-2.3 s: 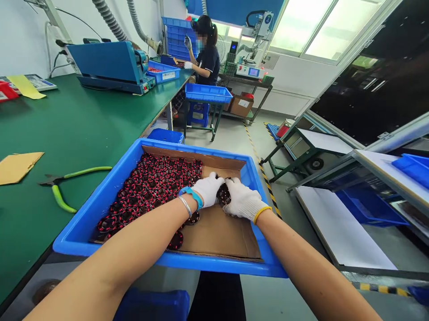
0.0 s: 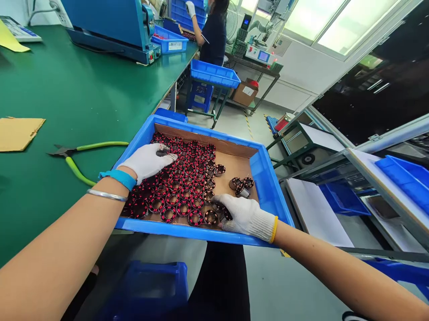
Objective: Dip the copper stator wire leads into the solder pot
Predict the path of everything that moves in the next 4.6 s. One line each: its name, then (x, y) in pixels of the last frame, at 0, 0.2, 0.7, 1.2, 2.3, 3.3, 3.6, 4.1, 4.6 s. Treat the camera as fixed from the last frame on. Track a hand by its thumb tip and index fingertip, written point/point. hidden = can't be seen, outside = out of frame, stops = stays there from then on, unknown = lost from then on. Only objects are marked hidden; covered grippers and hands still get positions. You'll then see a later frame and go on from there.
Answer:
small cluster of copper-wound stators: (241, 186) (241, 186) (241, 186) (241, 186) (241, 186) (234, 183) (226, 180) (217, 182) (217, 182)
right hand: (222, 222)/(212, 200) (223, 223)/(218, 210) (211, 219)/(217, 209) (222, 213)/(223, 191) (227, 203)/(220, 187) (231, 191)/(232, 174) (226, 185)/(224, 172) (240, 179)/(246, 176) unknown

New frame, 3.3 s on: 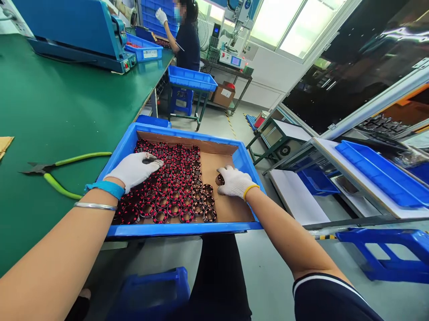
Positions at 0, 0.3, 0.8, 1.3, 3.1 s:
small cluster of copper-wound stators: (221, 179) (213, 177) (205, 180) (205, 180) hidden
right hand: (219, 187)/(219, 171) (214, 182)/(211, 171) (226, 175)/(231, 171) unknown

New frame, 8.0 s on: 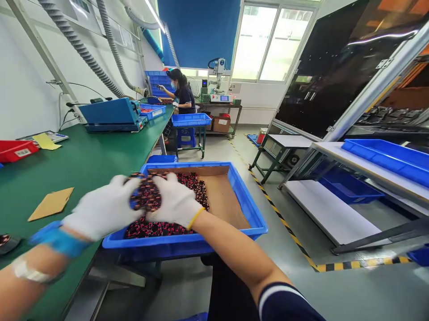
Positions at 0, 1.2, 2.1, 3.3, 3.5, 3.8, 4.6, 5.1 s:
bunch of copper-wound stators: (145, 193) (212, 184) (215, 186) (215, 183) (216, 182) (215, 182) (211, 185) (208, 184)
left hand: (144, 200)/(140, 185) (202, 185)/(201, 170) (185, 199)/(180, 184) (187, 202)/(182, 187) (187, 201)/(182, 187) (187, 202)/(182, 187) (185, 199)/(179, 185) (184, 199)/(178, 185)
right hand: (143, 218)/(152, 184) (211, 203)/(219, 183) (213, 194)/(208, 176) (219, 176)/(221, 174) (220, 177)/(219, 174) (219, 175)/(218, 175) (217, 194)/(216, 190) (226, 206)/(226, 199)

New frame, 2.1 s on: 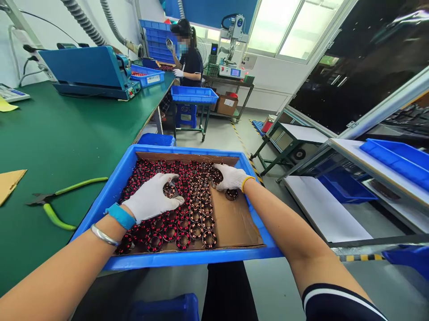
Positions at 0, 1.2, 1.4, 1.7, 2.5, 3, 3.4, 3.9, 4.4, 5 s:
bunch of copper-wound stators: (220, 179) (219, 175) (220, 174) (219, 174) (216, 179) (212, 176) (212, 176) hidden hidden hidden
left hand: (183, 197)/(178, 175) (185, 199)/(180, 178) (185, 199)/(180, 178) (185, 200)/(180, 178) (182, 195)/(175, 175) (182, 195)/(175, 175) (186, 194)/(180, 173) (246, 239)/(244, 216) (196, 176)/(194, 180) (175, 173)/(172, 182)
right hand: (215, 188)/(212, 166) (225, 167)/(226, 165) (226, 168)/(224, 164) (225, 166)/(223, 166) (221, 189)/(219, 184) (230, 204)/(230, 195) (226, 185)/(229, 178) (248, 167)/(249, 162) (225, 200)/(231, 201) (226, 208)/(235, 215)

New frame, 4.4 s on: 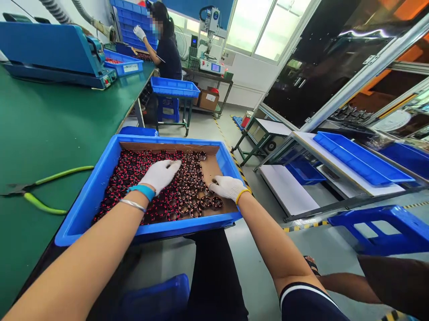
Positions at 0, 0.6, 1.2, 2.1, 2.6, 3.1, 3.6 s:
left hand: (182, 162)/(180, 168) (162, 161)/(160, 170) (159, 158)/(159, 166) (159, 181)/(155, 170) unknown
right hand: (208, 184)/(213, 185) (209, 190)/(217, 196) (205, 161)/(206, 155) unknown

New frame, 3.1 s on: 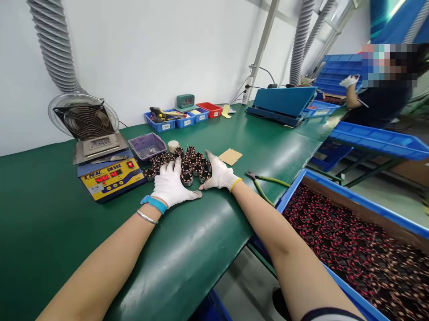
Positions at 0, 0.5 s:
bunch of copper-wound stators: (194, 169) (194, 184)
left hand: (200, 192)/(178, 156) (197, 202)/(188, 167)
right hand: (200, 189)/(206, 150) (199, 201)/(192, 168)

